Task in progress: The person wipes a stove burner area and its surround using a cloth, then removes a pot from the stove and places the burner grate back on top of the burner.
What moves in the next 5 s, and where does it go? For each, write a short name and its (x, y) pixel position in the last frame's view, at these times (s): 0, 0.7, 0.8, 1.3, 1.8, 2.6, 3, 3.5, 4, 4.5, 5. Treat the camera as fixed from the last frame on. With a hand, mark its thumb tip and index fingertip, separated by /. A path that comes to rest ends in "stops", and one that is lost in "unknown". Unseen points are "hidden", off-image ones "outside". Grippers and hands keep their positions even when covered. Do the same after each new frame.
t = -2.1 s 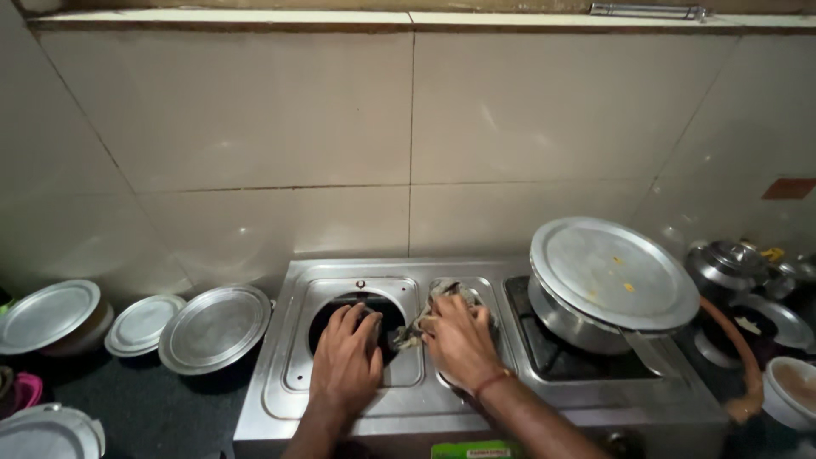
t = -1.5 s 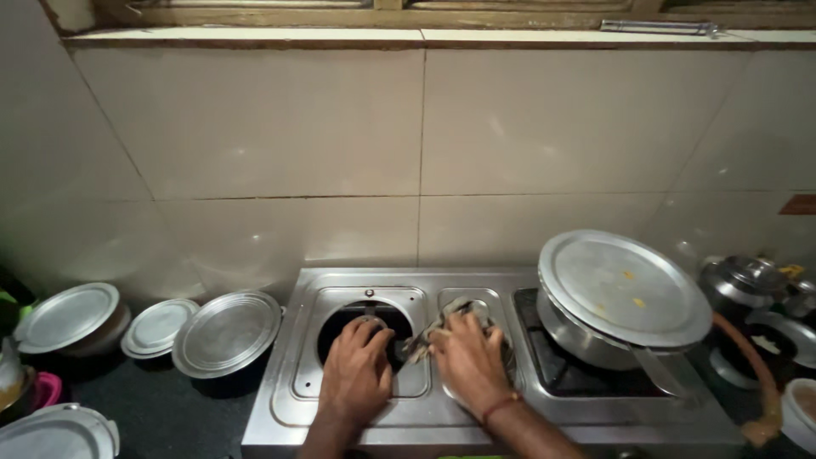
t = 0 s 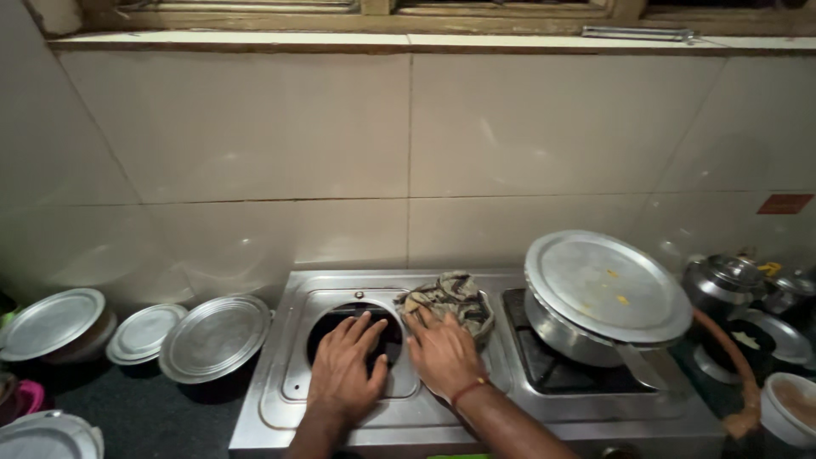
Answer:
beige striped cleaning cloth: (451, 301) (471, 299) (475, 302) (478, 296) (474, 326) (473, 296) (469, 300) (480, 316) (478, 324) (478, 320) (482, 303)
left hand: (384, 358)/(381, 320) (377, 348)/(376, 312) (381, 346)/(373, 308) (391, 370)/(382, 314) (383, 377)/(355, 321) (384, 369)/(356, 311) (386, 369)/(354, 311) (388, 373)/(355, 318) stops
right hand: (409, 341)/(409, 314) (429, 354)/(427, 340) (431, 358)/(429, 344) (433, 346)/(429, 332) (432, 393)/(428, 387) (424, 312)/(418, 303) (423, 320)/(418, 314) (435, 381)/(425, 367) (437, 404)/(436, 393) (439, 380)/(438, 372) (433, 321)/(434, 320)

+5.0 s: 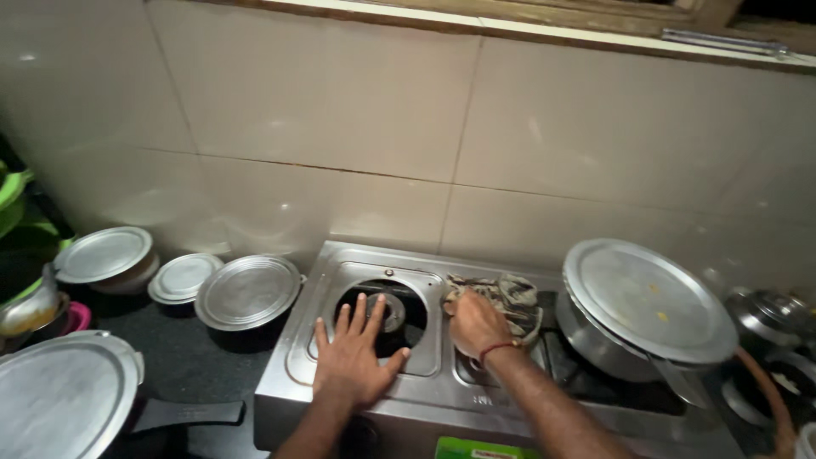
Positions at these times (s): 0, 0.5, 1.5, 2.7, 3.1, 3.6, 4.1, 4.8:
beige striped cleaning cloth: (504, 301) (506, 292) (498, 315) (498, 312) (500, 302) (506, 285) (503, 282) (497, 300)
right hand: (453, 310)/(453, 311) (463, 299)/(450, 289) (471, 392)/(446, 360) (464, 384)/(446, 353) (461, 356)/(449, 326) (462, 299)/(441, 279) (458, 310)/(441, 292) (465, 343)/(466, 344)

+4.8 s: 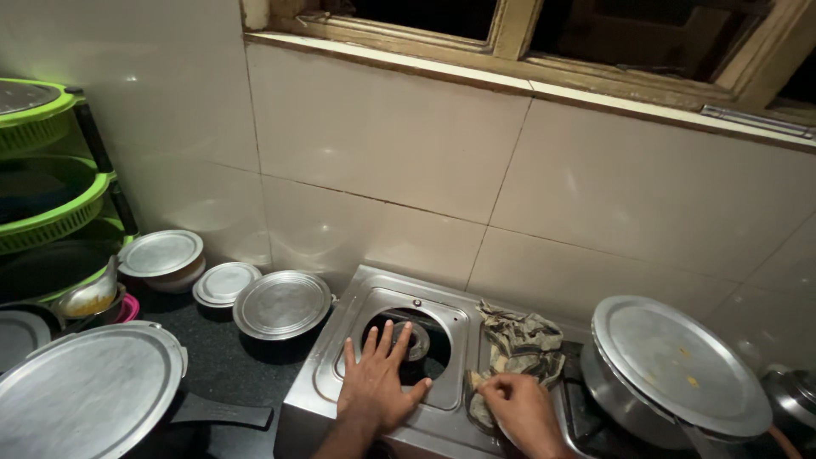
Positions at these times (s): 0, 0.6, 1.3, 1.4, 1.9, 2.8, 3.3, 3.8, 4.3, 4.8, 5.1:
right hand: (483, 388)/(485, 389) (470, 356)/(484, 362) (466, 386)/(483, 389) (465, 402)/(481, 402) (464, 374)/(479, 376) (466, 395)/(483, 400) (467, 396)/(485, 402) (468, 352)/(484, 353) (475, 365)/(492, 373) (470, 395)/(490, 404) (472, 377)/(488, 385)

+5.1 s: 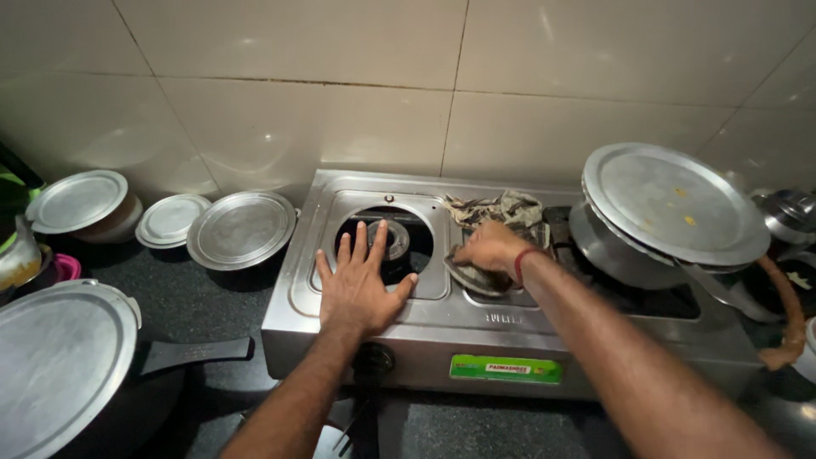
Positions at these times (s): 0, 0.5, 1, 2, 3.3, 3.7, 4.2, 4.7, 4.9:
beige striped cleaning cloth: (501, 224) (500, 209) (498, 216) (500, 205) (499, 224) (502, 217) (502, 202) (496, 223) (498, 227)
right hand: (454, 258)/(472, 262) (450, 225)/(469, 224) (455, 262)/(468, 259) (451, 222)/(471, 218) (454, 267)/(472, 266) (454, 242)/(468, 245) (456, 222)/(474, 220) (460, 275)/(470, 274) (461, 277)/(472, 280)

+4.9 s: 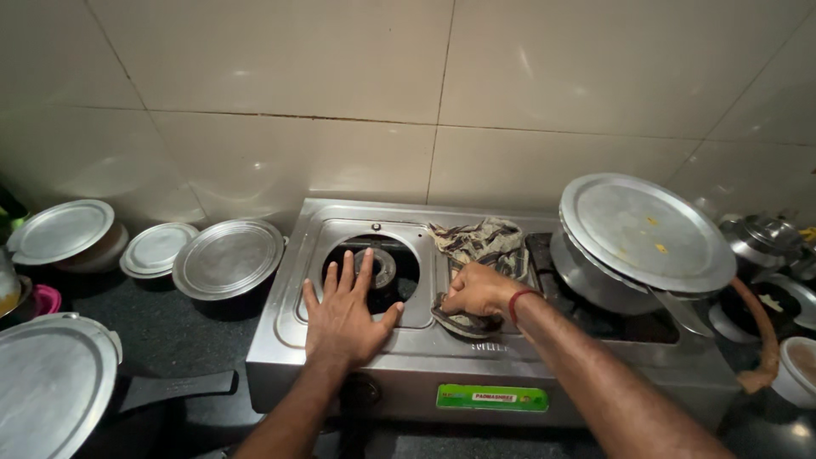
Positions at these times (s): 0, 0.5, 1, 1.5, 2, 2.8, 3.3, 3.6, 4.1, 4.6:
beige striped cleaning cloth: (483, 258) (485, 239) (484, 238) (475, 264) (483, 251) (486, 231) (479, 250) (485, 255) (482, 258) (473, 253)
left hand: (399, 308)/(365, 247) (402, 305)/(368, 246) (406, 307)/(372, 246) (400, 308)/(367, 249) (399, 304)/(368, 244) (405, 302)/(373, 241) (401, 303)/(370, 242) (401, 302)/(369, 240) (350, 290)/(328, 247) (320, 262)/(313, 226)
right hand: (447, 308)/(459, 310) (442, 265)/(457, 271) (445, 278)/(457, 281) (434, 314)/(449, 312) (435, 282)/(449, 282) (440, 250)/(454, 245) (437, 301)/(447, 292) (445, 308)/(455, 311) (412, 297)/(416, 291) (387, 310)/(390, 306)

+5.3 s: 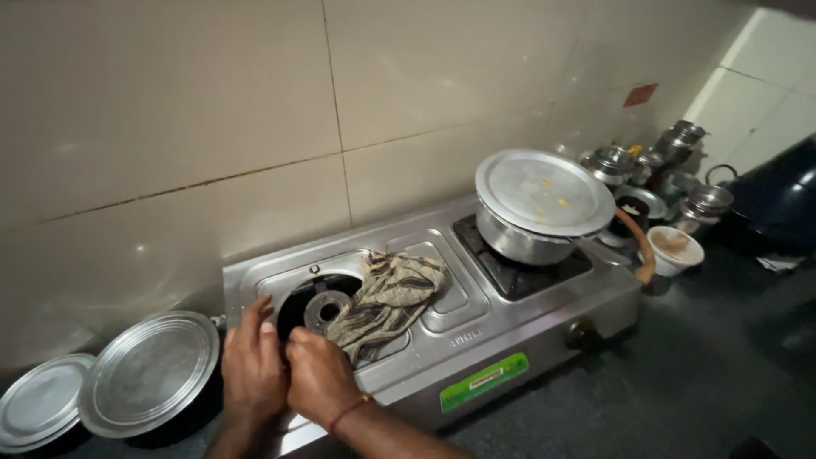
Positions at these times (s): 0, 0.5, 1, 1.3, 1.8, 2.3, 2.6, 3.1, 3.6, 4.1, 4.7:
left hand: (268, 325)/(269, 294) (261, 332)/(265, 307) (228, 327)/(234, 298) (227, 330)/(228, 298) (233, 327)/(224, 294) (234, 326)/(222, 296) (231, 327)/(221, 296) (237, 328)/(225, 297) (225, 327)/(213, 297) (227, 329)/(211, 297) (232, 340)/(216, 309)
right hand: (295, 369)/(293, 371) (266, 361)/(267, 354) (275, 410)/(276, 399) (275, 364)/(261, 337) (263, 310)/(282, 281) (254, 341)/(251, 330) (258, 339)/(257, 322) (265, 327)/(276, 296) (254, 317)/(256, 290) (255, 320)/(256, 287) (293, 318)/(312, 285)

